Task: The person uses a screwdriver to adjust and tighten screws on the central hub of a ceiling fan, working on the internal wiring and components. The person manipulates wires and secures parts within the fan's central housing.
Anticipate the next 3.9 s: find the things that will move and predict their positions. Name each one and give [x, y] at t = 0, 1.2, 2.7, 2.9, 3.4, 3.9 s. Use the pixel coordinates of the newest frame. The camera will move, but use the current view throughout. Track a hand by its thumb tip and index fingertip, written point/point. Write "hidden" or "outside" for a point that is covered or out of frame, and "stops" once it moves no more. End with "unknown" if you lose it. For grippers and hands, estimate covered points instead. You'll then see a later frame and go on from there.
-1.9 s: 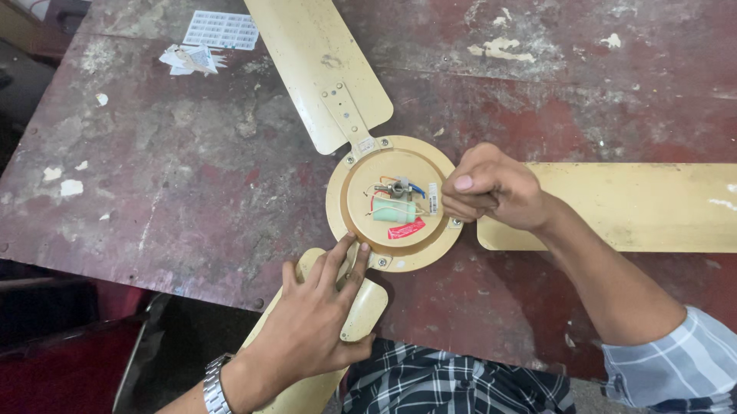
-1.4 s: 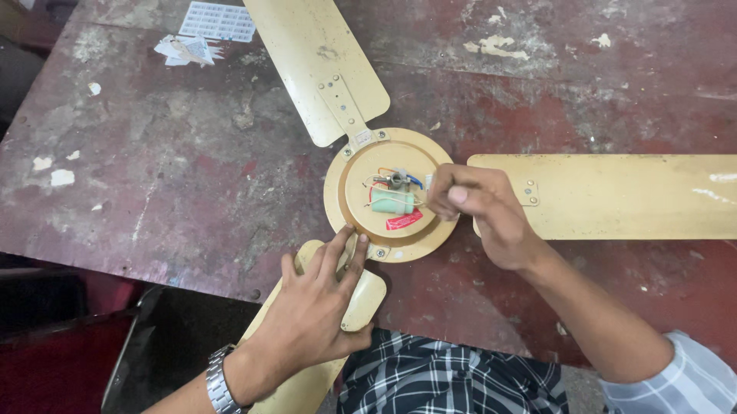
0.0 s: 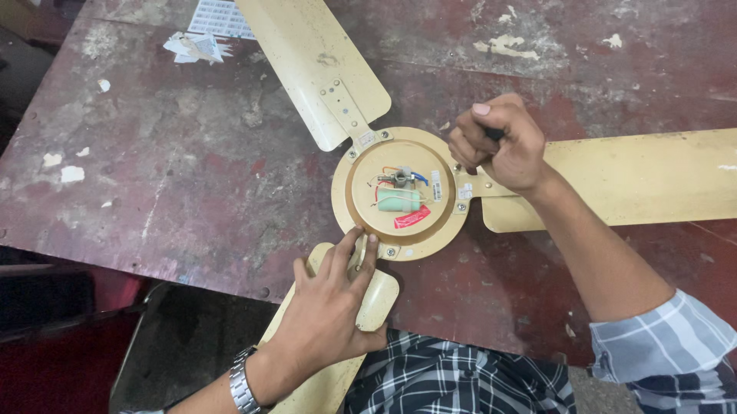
dark green-handled screwdriver: [492, 133] [513, 199] hidden hidden hidden hidden
left hand: [376, 330]/[365, 239] [379, 329]/[367, 237] [375, 324]/[368, 241] [377, 324]/[369, 234] [377, 320]/[372, 259] [375, 323]/[368, 245]
right hand: [489, 109]/[506, 147] [511, 172]/[501, 222] [388, 217]/[428, 234] [396, 216]/[433, 235] [367, 230]/[405, 250] [392, 220]/[415, 254]

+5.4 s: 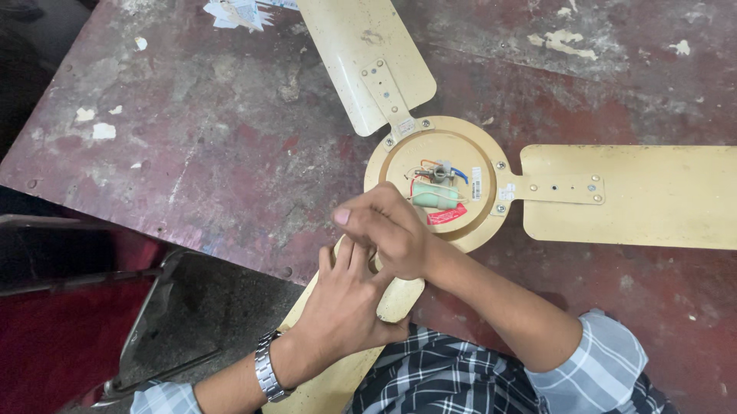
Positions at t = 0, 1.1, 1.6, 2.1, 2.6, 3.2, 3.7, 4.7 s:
cream three-blade ceiling fan: [438, 185] [437, 189] [442, 198] [449, 204] [450, 202] stops
dark green-handled screwdriver: hidden hidden [642, 203] [586, 257] [587, 253] [578, 253] [577, 254] [572, 249]
left hand: [400, 325]/[398, 261] [397, 327]/[399, 258] [383, 329]/[406, 242] [375, 328]/[406, 240] [378, 325]/[408, 243] [375, 317]/[411, 233] [377, 316]/[408, 234] [382, 317]/[415, 230]
right hand: [342, 225]/[346, 235] [401, 266]/[413, 262] [595, 181]/[581, 216] [494, 277]/[523, 191] [500, 260]/[535, 192] [510, 243]/[537, 209] stops

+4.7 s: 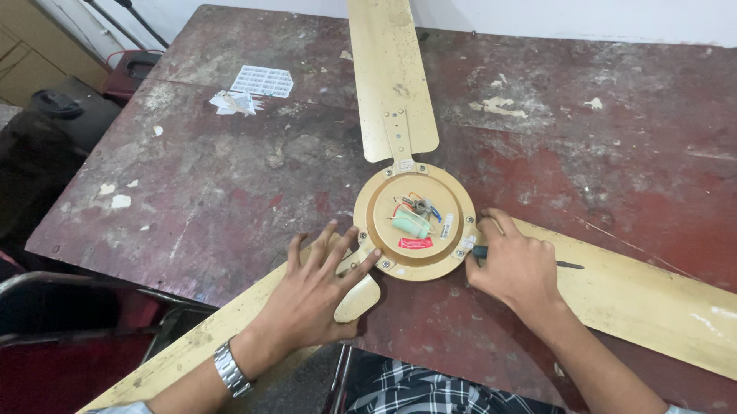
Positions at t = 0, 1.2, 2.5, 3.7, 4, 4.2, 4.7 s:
left hand: [358, 330]/[381, 246] [434, 298]/[436, 256] stops
right hand: [472, 256]/[486, 225] [477, 252]/[487, 225] [498, 209]/[512, 241] [502, 207]/[502, 245] [516, 205]/[509, 247] [492, 211]/[494, 251] [452, 238]/[467, 263]

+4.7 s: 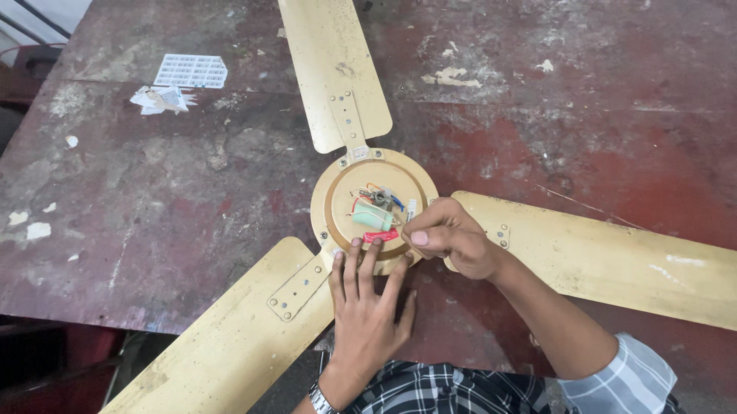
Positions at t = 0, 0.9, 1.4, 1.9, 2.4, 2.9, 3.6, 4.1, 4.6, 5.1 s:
dark green-handled screwdriver: hidden [435, 219] [444, 235] [438, 221] [435, 207] [444, 223] [443, 200] stops
left hand: [413, 293]/[407, 253] [425, 245]/[419, 238] [428, 243]/[421, 235] [426, 241]/[422, 223] [421, 241]/[421, 221] [424, 240]/[427, 220] [421, 240]/[422, 220] [421, 239]/[420, 221] [416, 245]/[416, 218] [415, 244]/[415, 222]
right hand: [419, 235]/[438, 256] [418, 224]/[413, 214] [417, 228]/[434, 210] [427, 226]/[443, 215] [432, 218]/[422, 201] [427, 237]/[449, 220] [438, 215]/[425, 202] [433, 214]/[427, 205] stops

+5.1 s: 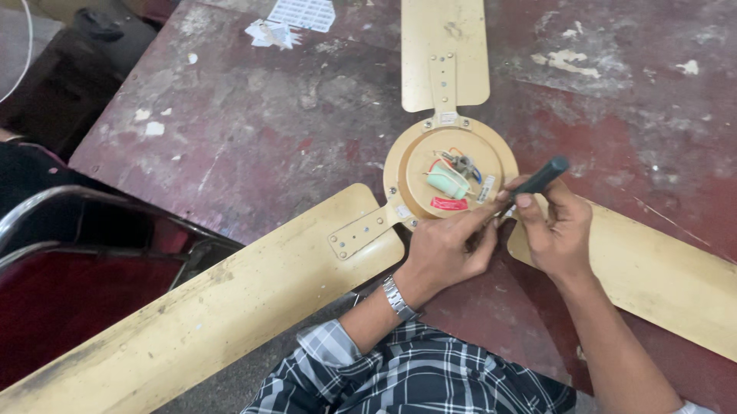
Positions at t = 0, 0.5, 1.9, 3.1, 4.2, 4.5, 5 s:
dark green-handled screwdriver: [532, 186] [529, 202] [518, 199] [525, 193] [532, 198] [533, 196] [534, 204]
left hand: [493, 225]/[500, 201] [493, 223]/[503, 200] [509, 215]/[501, 207] stops
right hand: [519, 196]/[515, 188] [505, 210]/[520, 194] [503, 213]/[532, 192] [511, 204]/[527, 192] [524, 208]/[537, 189] [523, 209]/[536, 190] [507, 212]/[536, 186]

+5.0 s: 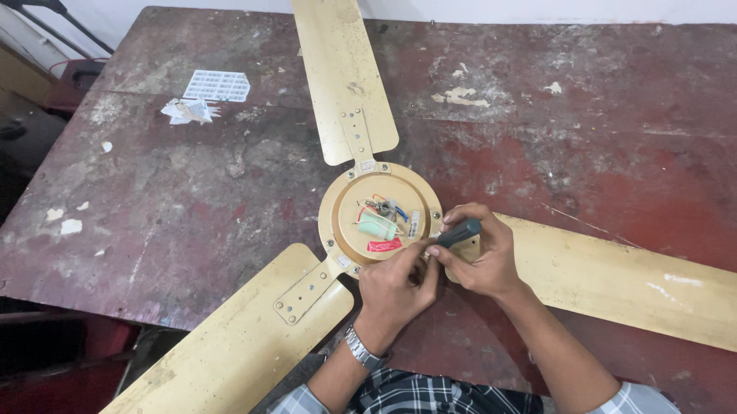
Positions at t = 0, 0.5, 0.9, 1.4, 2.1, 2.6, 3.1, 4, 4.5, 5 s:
dark green-handled screwdriver: [451, 237] [453, 236] [453, 233] [444, 226] [441, 234] [436, 229] [448, 235] [438, 230] [441, 227] [430, 241]
left hand: [433, 255]/[431, 243] [435, 255]/[429, 245] [435, 254]/[432, 241] [431, 251]/[429, 235] [427, 252]/[431, 227] [428, 251]/[427, 233] [431, 253]/[429, 237] [431, 252]/[429, 238] [430, 247]/[425, 225] [434, 250]/[419, 234]
right hand: [431, 248]/[449, 220] [430, 249]/[453, 225] [431, 246]/[451, 231] [433, 244]/[437, 225] [431, 253]/[439, 232] [428, 251]/[432, 232] [429, 254]/[443, 234] [433, 251]/[433, 225] [440, 241]/[440, 227] [432, 254]/[441, 227]

